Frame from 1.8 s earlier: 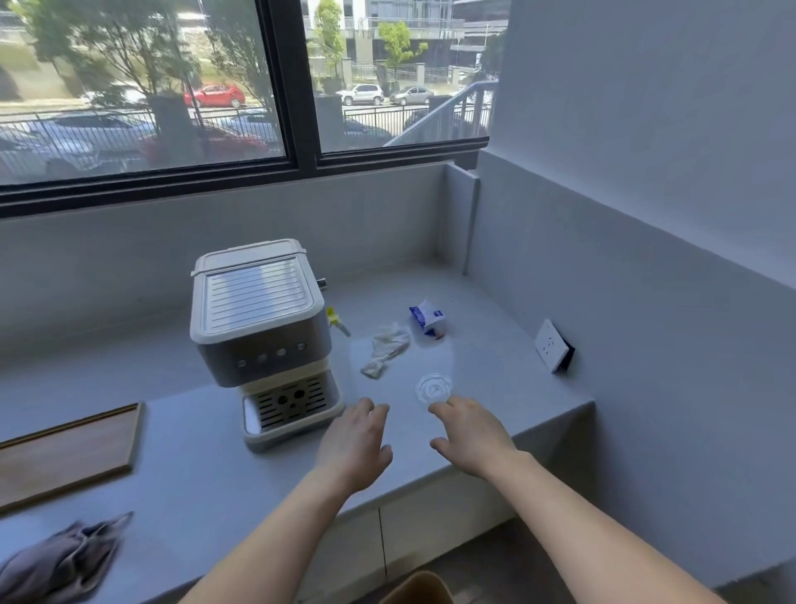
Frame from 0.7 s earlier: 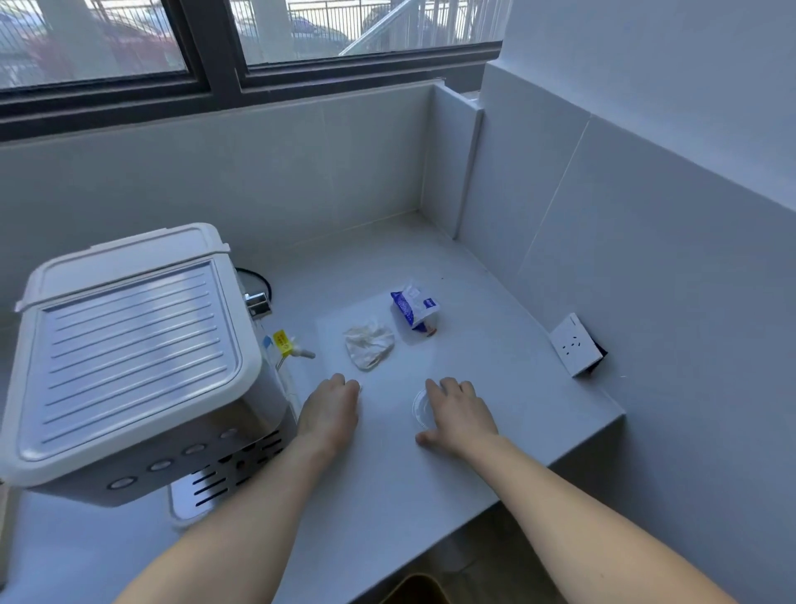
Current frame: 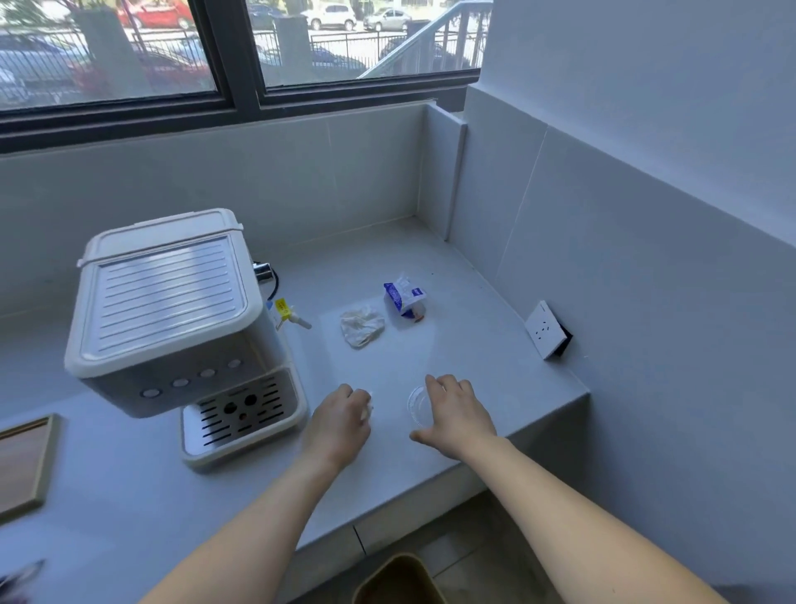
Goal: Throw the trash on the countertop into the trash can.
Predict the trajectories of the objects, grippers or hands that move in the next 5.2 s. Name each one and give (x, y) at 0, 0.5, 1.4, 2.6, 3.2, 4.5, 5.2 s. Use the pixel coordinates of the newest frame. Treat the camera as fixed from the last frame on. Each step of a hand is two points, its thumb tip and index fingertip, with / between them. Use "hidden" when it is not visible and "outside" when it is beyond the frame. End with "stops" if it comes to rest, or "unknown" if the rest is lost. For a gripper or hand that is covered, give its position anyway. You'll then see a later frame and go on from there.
small crumpled white tissue: (368, 406) (382, 519) outside outside stops
clear plastic cup lid: (422, 405) (451, 500) outside hidden hidden hidden hidden
left hand: (361, 408)/(363, 401) (402, 551)/(398, 533) outside outside outside (363, 381)/(362, 360) (382, 324)/(369, 301)
right hand: (410, 429)/(430, 372) (456, 541)/(448, 462) outside outside outside/(451, 564) (428, 351)/(423, 323) (394, 312)/(380, 279)

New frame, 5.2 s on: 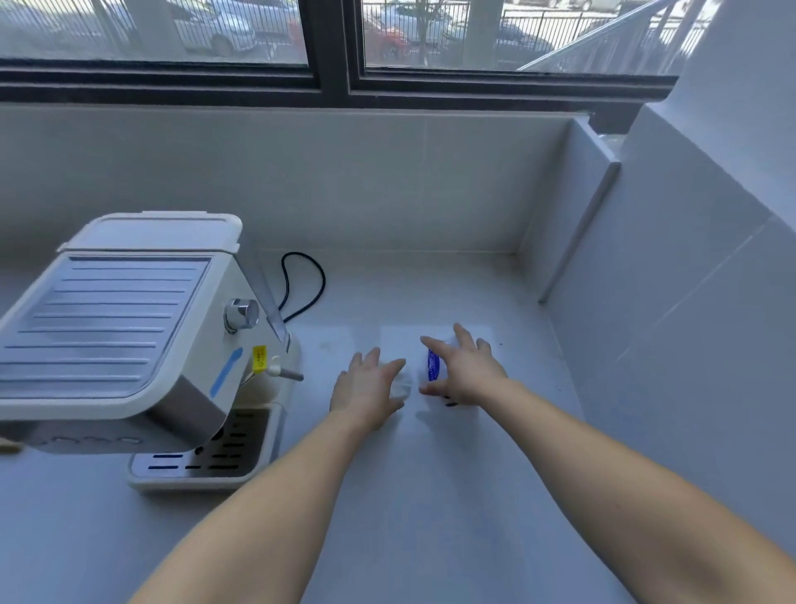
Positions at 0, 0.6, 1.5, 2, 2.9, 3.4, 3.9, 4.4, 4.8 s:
larger crumpled white tissue: (400, 385) (399, 392) (357, 440) outside outside outside outside outside outside
crushed blue and white carton: (438, 365) (443, 367) (419, 418) (362, 582) outside outside outside outside outside
left hand: (401, 396)/(399, 359) (371, 394)/(377, 390) (327, 434)/(338, 434) (250, 584)/(273, 570) outside outside outside outside outside
right hand: (421, 387)/(423, 336) (439, 384)/(435, 354) (410, 433)/(412, 398) (351, 591)/(360, 536) outside outside outside outside outside

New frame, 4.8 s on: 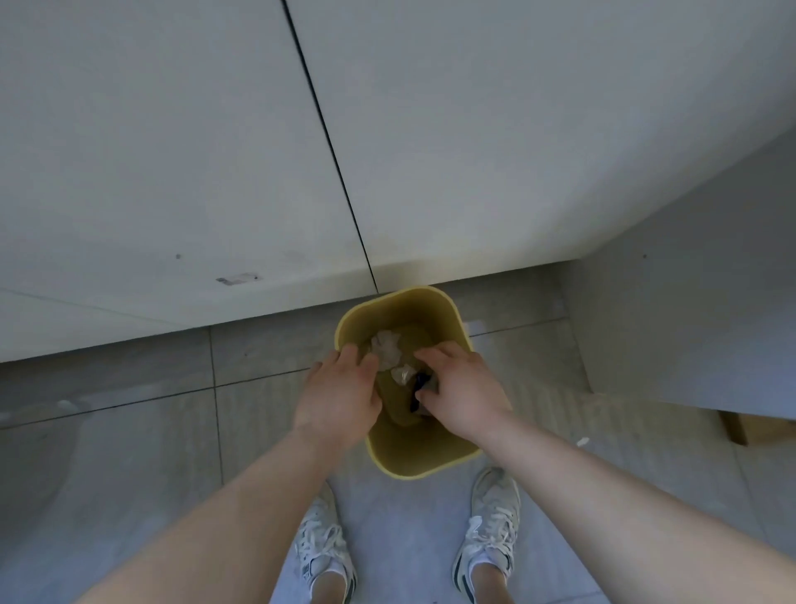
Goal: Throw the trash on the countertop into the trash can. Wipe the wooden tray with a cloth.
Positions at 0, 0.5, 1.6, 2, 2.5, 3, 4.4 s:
left hand: (373, 386)/(375, 361) (361, 350)/(355, 309) unknown
right hand: (419, 385)/(415, 348) (439, 353)/(431, 275) unknown

